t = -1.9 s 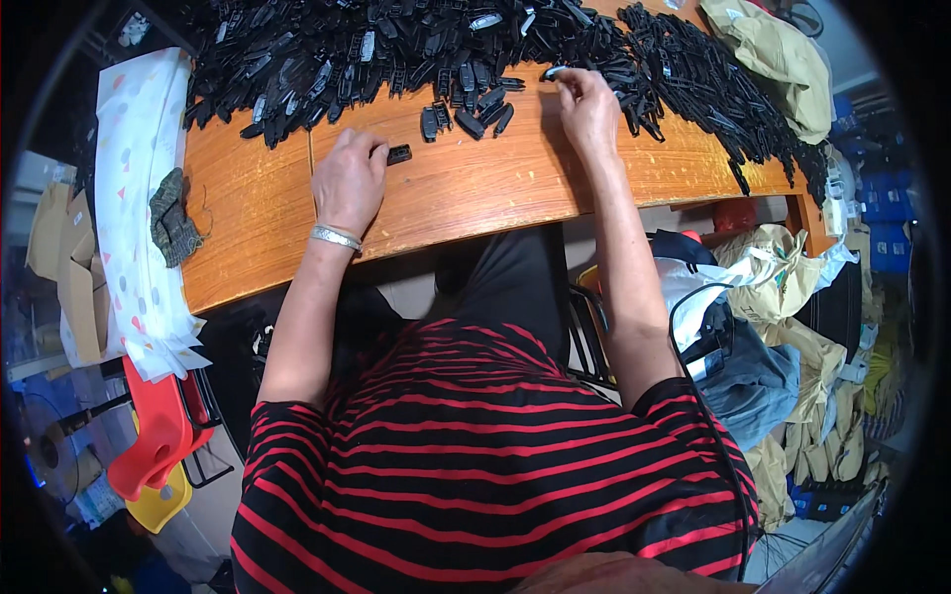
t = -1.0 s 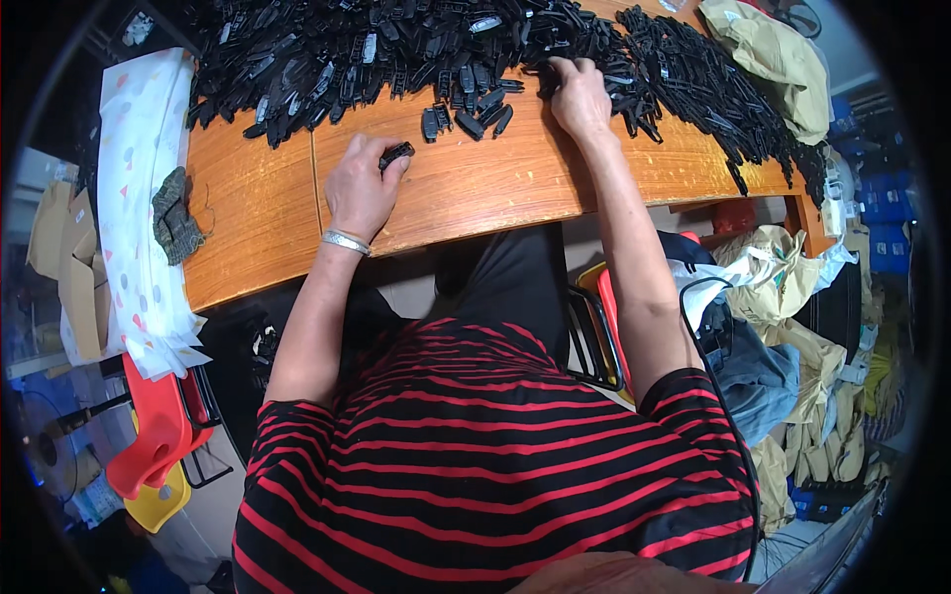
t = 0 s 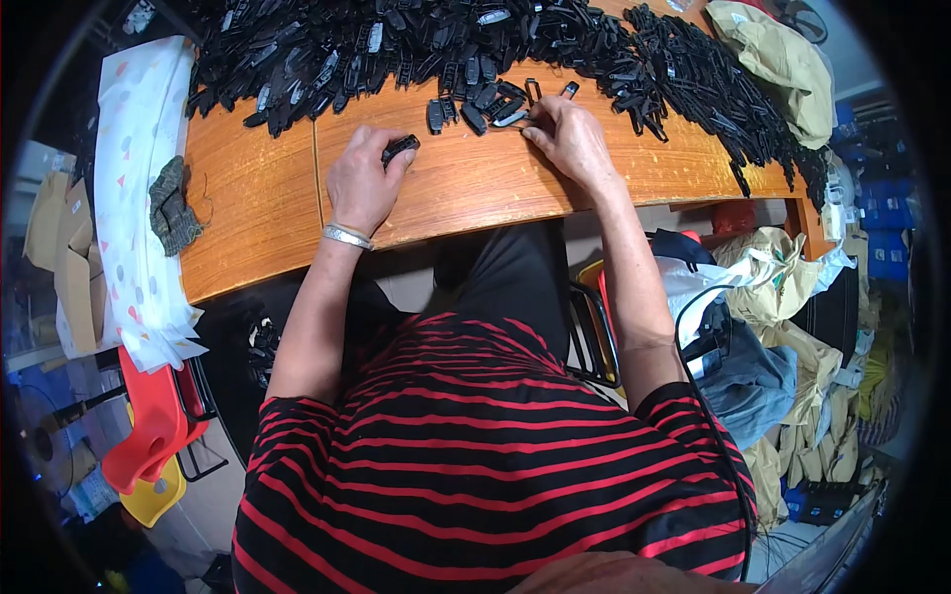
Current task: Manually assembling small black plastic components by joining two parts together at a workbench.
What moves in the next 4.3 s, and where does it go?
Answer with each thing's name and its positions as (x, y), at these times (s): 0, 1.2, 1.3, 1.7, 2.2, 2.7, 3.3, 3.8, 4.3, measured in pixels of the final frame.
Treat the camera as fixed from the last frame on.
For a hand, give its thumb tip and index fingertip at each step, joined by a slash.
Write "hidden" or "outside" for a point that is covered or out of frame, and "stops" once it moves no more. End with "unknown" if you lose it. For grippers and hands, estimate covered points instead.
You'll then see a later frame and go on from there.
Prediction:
black plastic clip body: hidden (392, 139) (385, 135) (404, 140) (432, 140) (433, 148) (407, 200) hidden hidden
black plastic loop: hidden hidden hidden (465, 145) (455, 144) (451, 158) hidden hidden hidden
right hand: (529, 131)/(537, 117) (463, 159)/(468, 140) (461, 170)/(466, 148) (470, 158)/(480, 138) (454, 155)/(458, 132) (452, 167)/(455, 149) (388, 224)/(405, 179) (508, 160)/(512, 139) (521, 151)/(513, 136)

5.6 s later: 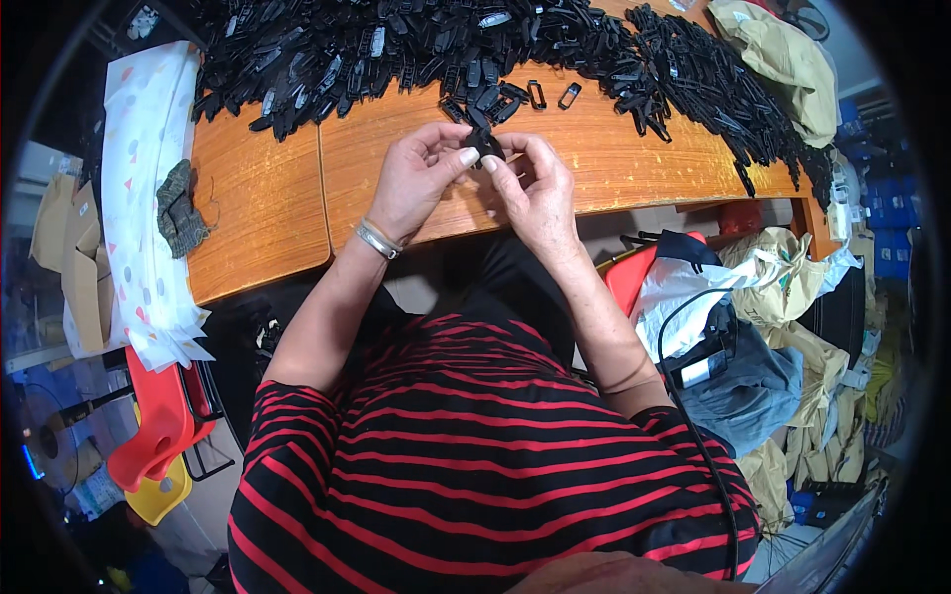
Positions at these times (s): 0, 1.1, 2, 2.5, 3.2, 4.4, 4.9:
black plastic loop: (569, 95) (569, 95) (518, 122) (485, 133) (488, 145) hidden hidden
black plastic loop: (536, 95) (536, 95) (536, 95) (536, 95) (536, 95) (534, 88) (542, 122)
black plastic clip body: (452, 111) (452, 111) (461, 131) (470, 132) (474, 138) hidden hidden
left hand: (470, 153)/(472, 134) (438, 113)/(450, 128) (461, 135)/(452, 114) (469, 139)/(471, 121) (474, 147)/(480, 126) (400, 158)/(391, 151) (477, 120)/(470, 114)
right hand: (492, 159)/(499, 142) (520, 138)/(525, 125) (512, 133)/(519, 93) (488, 147)/(489, 116) (489, 158)/(493, 136) (535, 92)/(546, 75) (541, 125)/(540, 110)

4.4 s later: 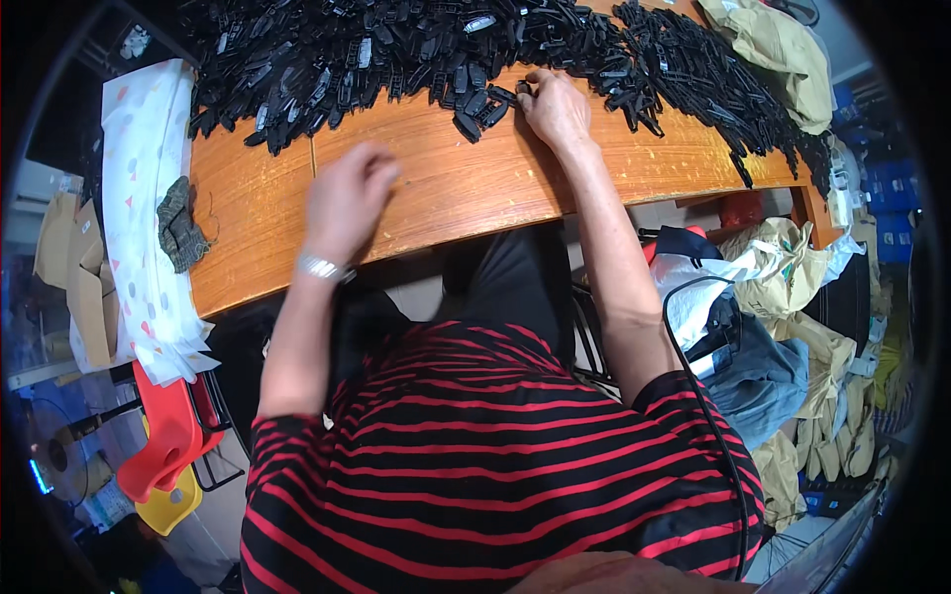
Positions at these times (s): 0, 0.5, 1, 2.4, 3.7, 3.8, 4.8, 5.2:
black plastic loop: (525, 91) (532, 124) (507, 152) (485, 165) hidden hidden hidden hidden
black plastic clip body: (467, 126) (470, 134) (473, 141) (466, 156) hidden hidden hidden hidden
black plastic loop: (495, 114) (495, 114) (495, 114) (495, 114) (490, 126) (490, 127) (478, 152) (472, 164)
black plastic clip body: hidden hidden hidden hidden (474, 126) (473, 126) (455, 142) (454, 154)
left hand: (393, 166)/(385, 159) (470, 125)/(463, 120) (466, 149)/(453, 142) (474, 162)/(480, 152) (469, 133)/(474, 112) (472, 133)/(478, 111) (454, 148)/(458, 129) (465, 166)/(471, 147)
right hand: (527, 94)/(537, 76) (534, 126)/(533, 111) (502, 156)/(506, 142) (475, 177)/(487, 152) (472, 138)/(475, 128) (473, 142)/(474, 134) (471, 159)/(480, 141) (467, 180)/(473, 155)

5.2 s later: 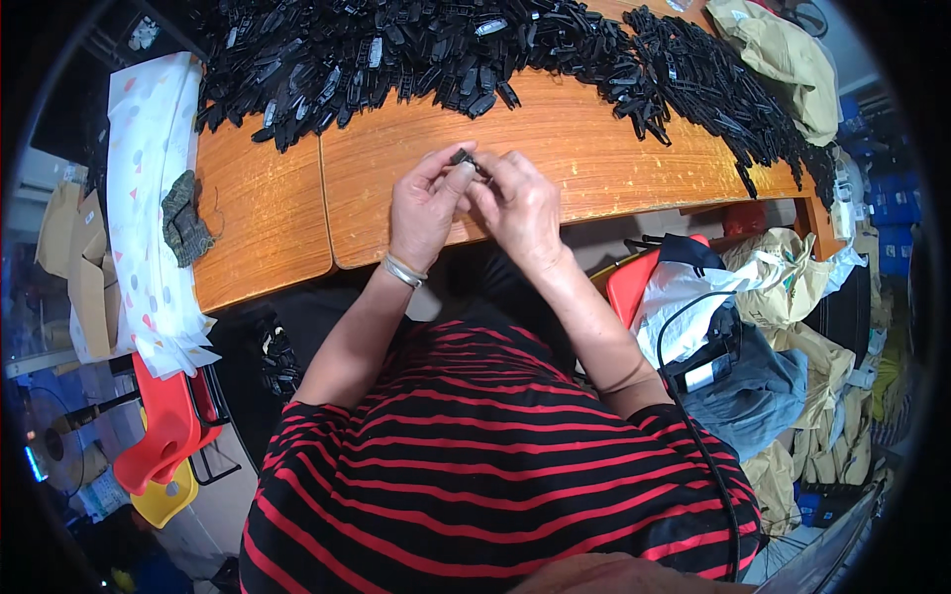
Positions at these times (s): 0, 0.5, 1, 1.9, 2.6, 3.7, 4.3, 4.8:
black plastic clip body: (461, 157) (425, 189) hidden hidden hidden hidden hidden hidden
black plastic clip body: hidden hidden hidden hidden hidden (389, 183) (409, 193) (408, 191)
black plastic loop: hidden hidden hidden hidden hidden (479, 179) (455, 193) (454, 196)
left hand: (471, 170)/(477, 151) (413, 165)/(437, 185) (305, 283)/(298, 261) (504, 100)/(507, 81) (462, 122)/(470, 103) (375, 185)/(382, 165) (402, 192)/(401, 179) (403, 196)/(402, 181)
right hand: (473, 184)/(480, 159) (406, 218)/(422, 179) (519, 101)/(522, 78) (635, 91)/(651, 83) (551, 96)/(578, 73) (493, 187)/(503, 177) (465, 198)/(466, 179) (464, 205)/(465, 183)

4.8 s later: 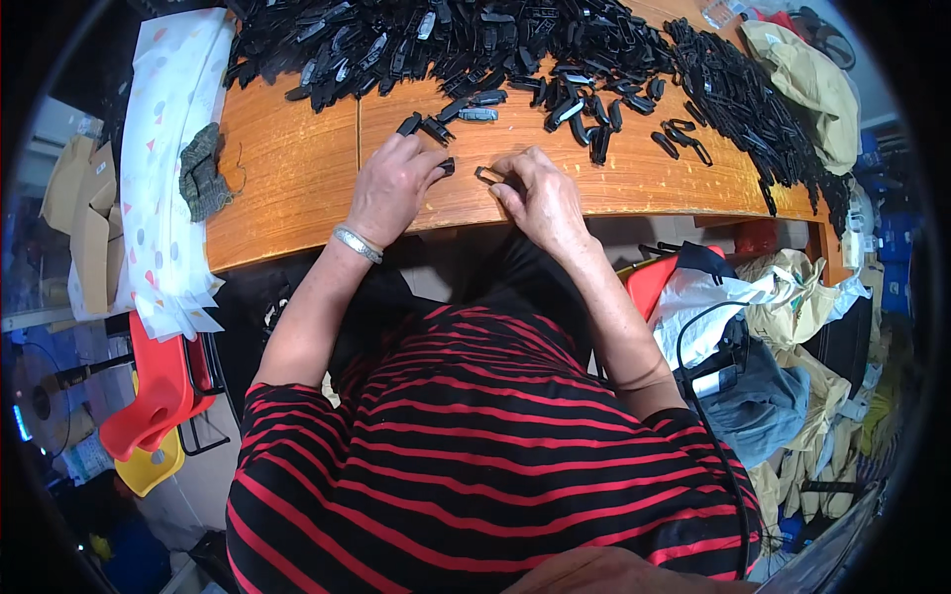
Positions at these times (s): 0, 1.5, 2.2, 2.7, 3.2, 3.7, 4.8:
black plastic clip body: (409, 125) (409, 125) (409, 125) (406, 122) (404, 136) (457, 135) hidden
black plastic loop: hidden hidden hidden hidden (490, 158) (472, 142) hidden
left hand: (438, 170)/(439, 156) (463, 173)/(467, 155) (278, 278)/(273, 271) (410, 127)/(403, 117) (405, 141)/(396, 129) (452, 147)/(453, 129) (366, 219)/(380, 238)
right hand: (499, 187)/(502, 165) (470, 192)/(481, 167) (563, 126)/(565, 102) (527, 124)/(526, 113) (499, 165)/(505, 147) (473, 157)/(478, 141) (401, 263)/(398, 218)

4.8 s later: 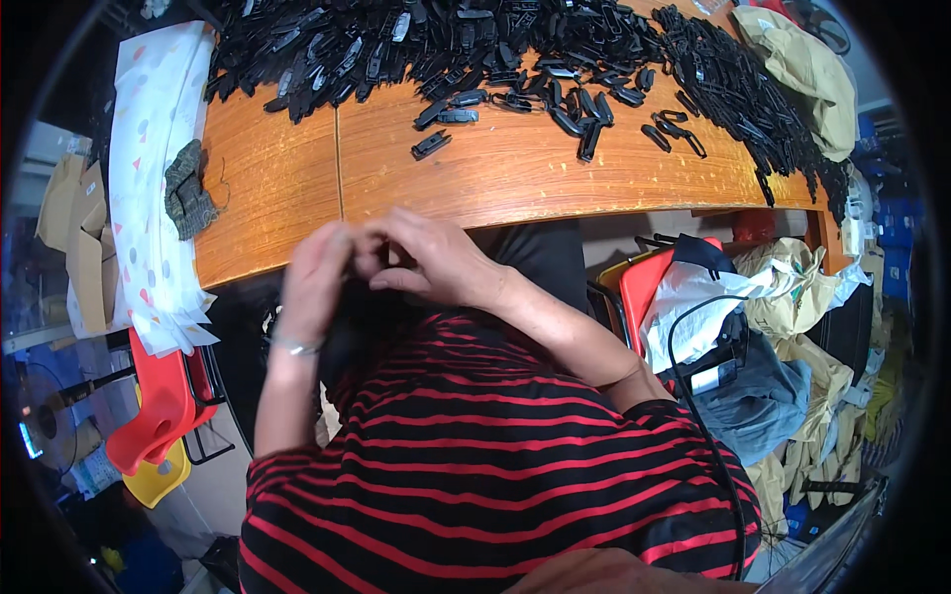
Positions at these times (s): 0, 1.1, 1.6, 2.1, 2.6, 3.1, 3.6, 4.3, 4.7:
black plastic clip body: (431, 144) (435, 149) (444, 150) (454, 153) (455, 163) (353, 242) hidden hidden hidden
black plastic loop: (566, 122) (555, 133) (470, 151) (475, 155) (473, 177) hidden hidden hidden hidden
black plastic clip body: (429, 114) (429, 114) (429, 114) (429, 114) (429, 114) (429, 114) (429, 114) (437, 124) (462, 132)
black plastic loop: (588, 141) (588, 141) (588, 141) (588, 141) (588, 141) (588, 141) (580, 132) (519, 123) (481, 143)
left hand: (345, 232)/(361, 250) (444, 158)/(438, 143) (449, 158)/(452, 142) (452, 162)/(457, 140) (459, 171)/(468, 153) (340, 212)/(358, 240) (383, 147)/(373, 131) (439, 138)/(435, 119) (464, 145)/(458, 117)
right hand: (383, 274)/(378, 229) (533, 129)/(542, 120) (472, 168)/(475, 143) (476, 173)/(481, 149) (471, 184)/(481, 158) (446, 215)/(456, 187) (569, 136)/(586, 123) (519, 125)/(530, 108) (475, 157)/(486, 133)

